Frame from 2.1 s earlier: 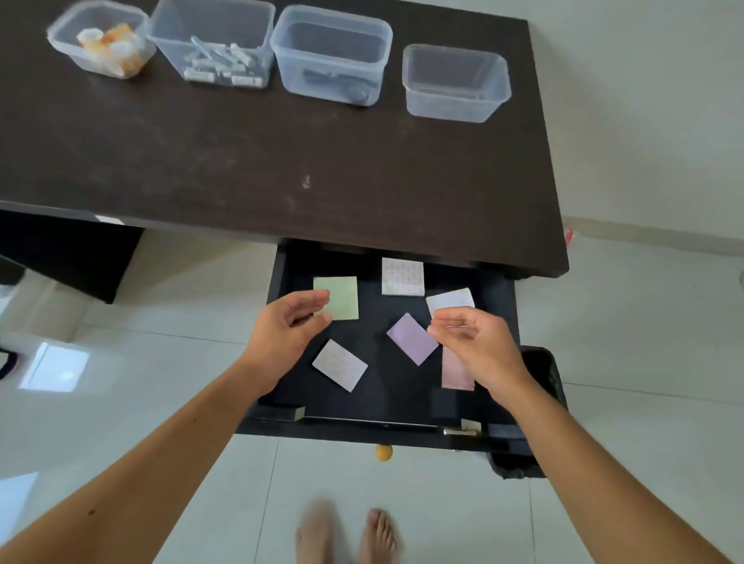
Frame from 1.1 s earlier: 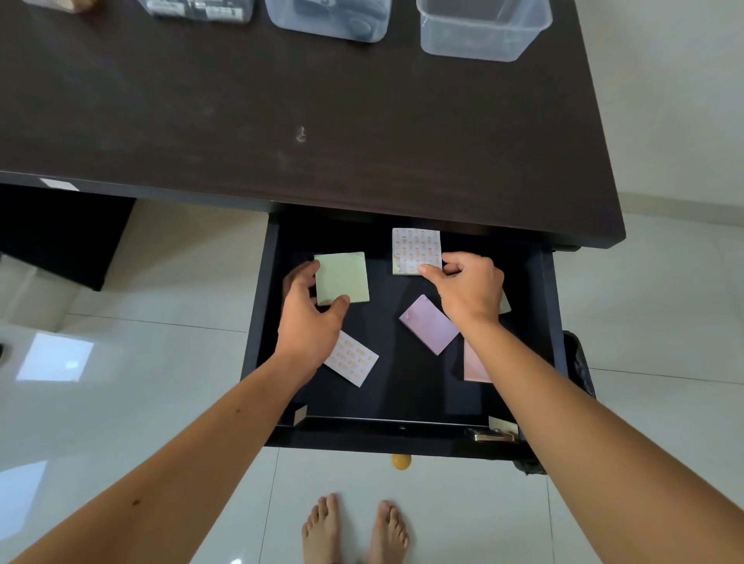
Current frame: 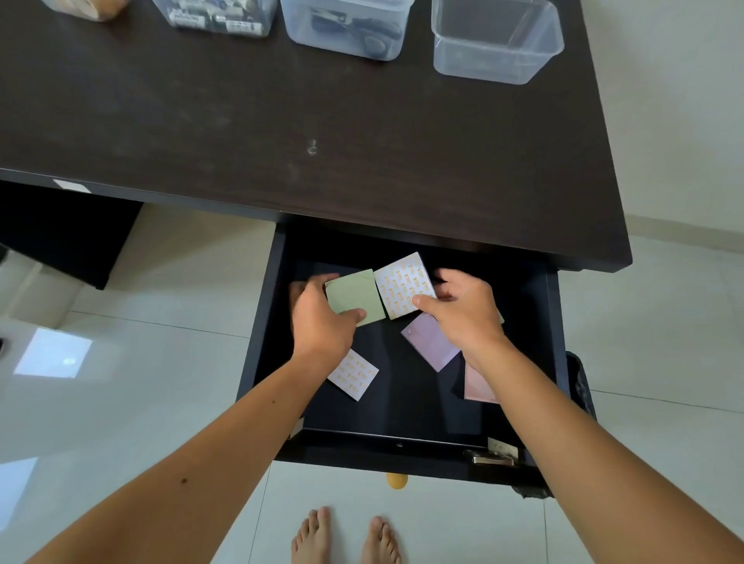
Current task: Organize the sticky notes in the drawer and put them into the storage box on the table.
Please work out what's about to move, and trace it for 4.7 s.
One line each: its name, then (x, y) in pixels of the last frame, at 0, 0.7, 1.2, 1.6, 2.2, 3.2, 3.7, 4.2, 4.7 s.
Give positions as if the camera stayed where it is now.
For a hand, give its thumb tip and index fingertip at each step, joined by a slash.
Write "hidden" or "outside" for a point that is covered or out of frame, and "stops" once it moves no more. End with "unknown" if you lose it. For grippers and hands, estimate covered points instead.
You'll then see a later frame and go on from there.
green sticky note pad: (355, 298) (359, 306) (367, 312) (369, 312) (357, 307) hidden hidden hidden (346, 313)
square orange-patterned sticky note pad: (405, 285) (427, 302) (411, 307) (406, 310) (389, 303) (369, 308) (363, 307) (362, 312) hidden
square white patterned sticky note pad: (495, 312) (495, 312) (495, 312) (495, 312) (495, 312) (454, 320) (450, 321) (394, 336) (368, 336)
left hand: (359, 311)/(331, 273) (351, 306)/(324, 283) (356, 302)/(355, 282) (359, 302)/(355, 278) (373, 302)/(361, 275) (357, 313)/(350, 281) (351, 312)/(345, 279) (356, 313)/(353, 279) (362, 313)/(357, 276)
right hand: (416, 298)/(429, 273) (448, 314)/(449, 293) (430, 314)/(431, 299) (429, 309)/(428, 300) (410, 309)/(414, 299) (455, 324)/(493, 291) (473, 309)/(475, 291) (421, 307)/(420, 291) (400, 304)/(408, 295)

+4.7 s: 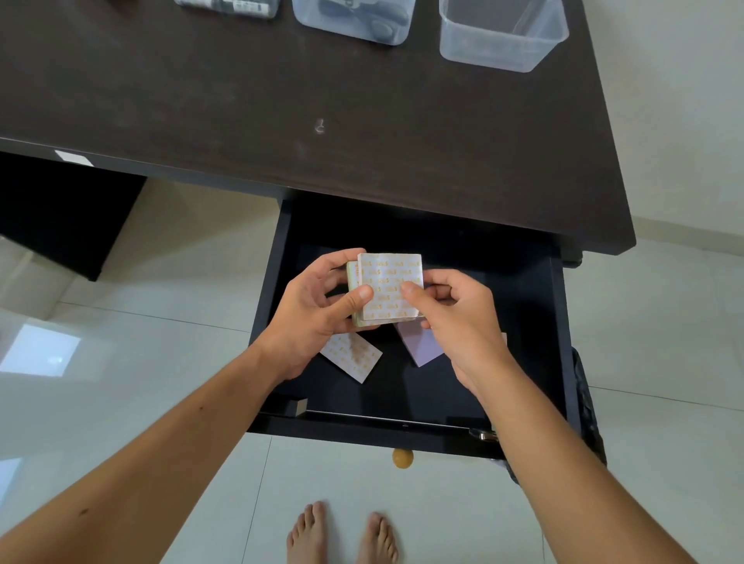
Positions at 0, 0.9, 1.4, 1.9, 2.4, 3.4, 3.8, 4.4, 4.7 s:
green sticky note pad: (352, 291) (402, 291) (404, 286) (388, 316) stops
square white patterned sticky note pad: (389, 286) (368, 276) (369, 273) (381, 296) (389, 305) (385, 308) (384, 306) (390, 307) (390, 305)
purple sticky note pad: (420, 342) (416, 336) (432, 328) (406, 269) (388, 278) (383, 282) (379, 278) (359, 276) (354, 273)
pink sticky note pad: (484, 365) (484, 365) (484, 365) (484, 365) (484, 365) (485, 359) (475, 372) (402, 272) (396, 269)
left hand: (369, 290)/(363, 256) (351, 280)/(349, 255) (353, 278)/(348, 252) (367, 287)/(363, 257) (367, 284)/(365, 256) (367, 289)/(364, 258) (364, 287)/(362, 255) stops
right hand: (406, 284)/(414, 275) (414, 340)/(427, 310) (441, 325)/(434, 306) (431, 266)/(430, 239) (412, 263)/(424, 254) (481, 372)/(462, 320) (476, 356)/(472, 350) (424, 257)/(425, 245) (415, 253)/(421, 241)

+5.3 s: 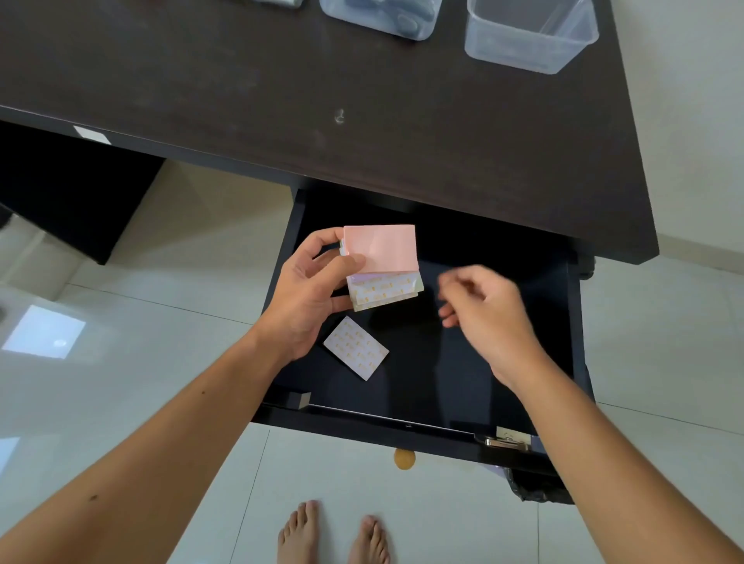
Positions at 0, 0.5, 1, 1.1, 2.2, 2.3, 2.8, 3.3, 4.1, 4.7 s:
green sticky note pad: (387, 302) (389, 304) (389, 305) (389, 305) (399, 306) (401, 300) (435, 263) (527, 75) outside (535, 19)
square white patterned sticky note pad: (385, 288) (388, 292) (388, 292) (388, 292) (397, 293) (399, 287) (435, 247) (533, 53) outside (538, 8)
pink sticky note pad: (381, 248) (389, 253) (392, 254) (391, 255) (382, 251) (379, 241) (445, 203) outside outside outside
small purple pad with patterned back: (356, 348) (355, 347) (366, 380) (364, 380) (430, 235) (425, 229) (466, 165) outside outside outside
left hand: (362, 263)/(358, 241) (363, 265)/(360, 244) (366, 265)/(361, 244) (365, 265)/(361, 244) (367, 267)/(366, 236) (368, 261)/(370, 228) (402, 196)/(406, 161) outside/(511, 9) outside outside
right hand: (442, 278)/(437, 281) (366, 378)/(376, 335) (376, 373)/(366, 338) (367, 385)/(353, 354) (458, 241)/(456, 232) (452, 233)/(452, 226) (492, 180)/(482, 178) outside/(572, 19) outside outside

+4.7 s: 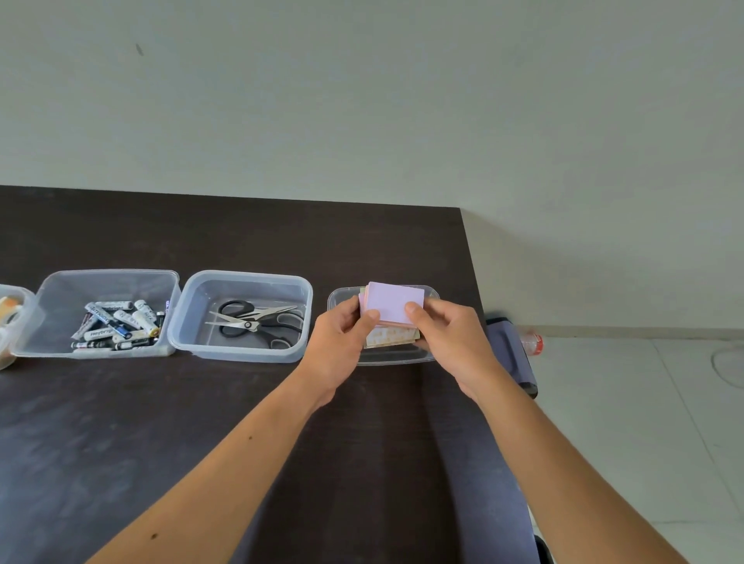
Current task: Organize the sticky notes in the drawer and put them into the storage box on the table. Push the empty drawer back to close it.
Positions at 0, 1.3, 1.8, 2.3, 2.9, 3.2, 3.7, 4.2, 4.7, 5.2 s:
green sticky note pad: (391, 341) (382, 356) stops
square white patterned sticky note pad: (391, 334) (381, 348) stops
pink sticky note pad: (389, 323) (379, 334) stops
small purple pad with patterned back: (394, 302) (379, 315) stops
black drawer with yellow knob: outside outside outside outside outside outside outside (344, 555) (349, 525) (342, 518)
left hand: (373, 311)/(381, 297) (366, 328)/(369, 324) (342, 345)/(341, 318) outside/(286, 517) outside outside outside outside outside/(223, 557) outside/(219, 559)
right hand: (411, 303)/(405, 296) (397, 315)/(394, 312) (416, 337)/(417, 314) (418, 546)/(420, 508) outside outside outside outside/(415, 563) outside/(392, 539) outside/(395, 535)

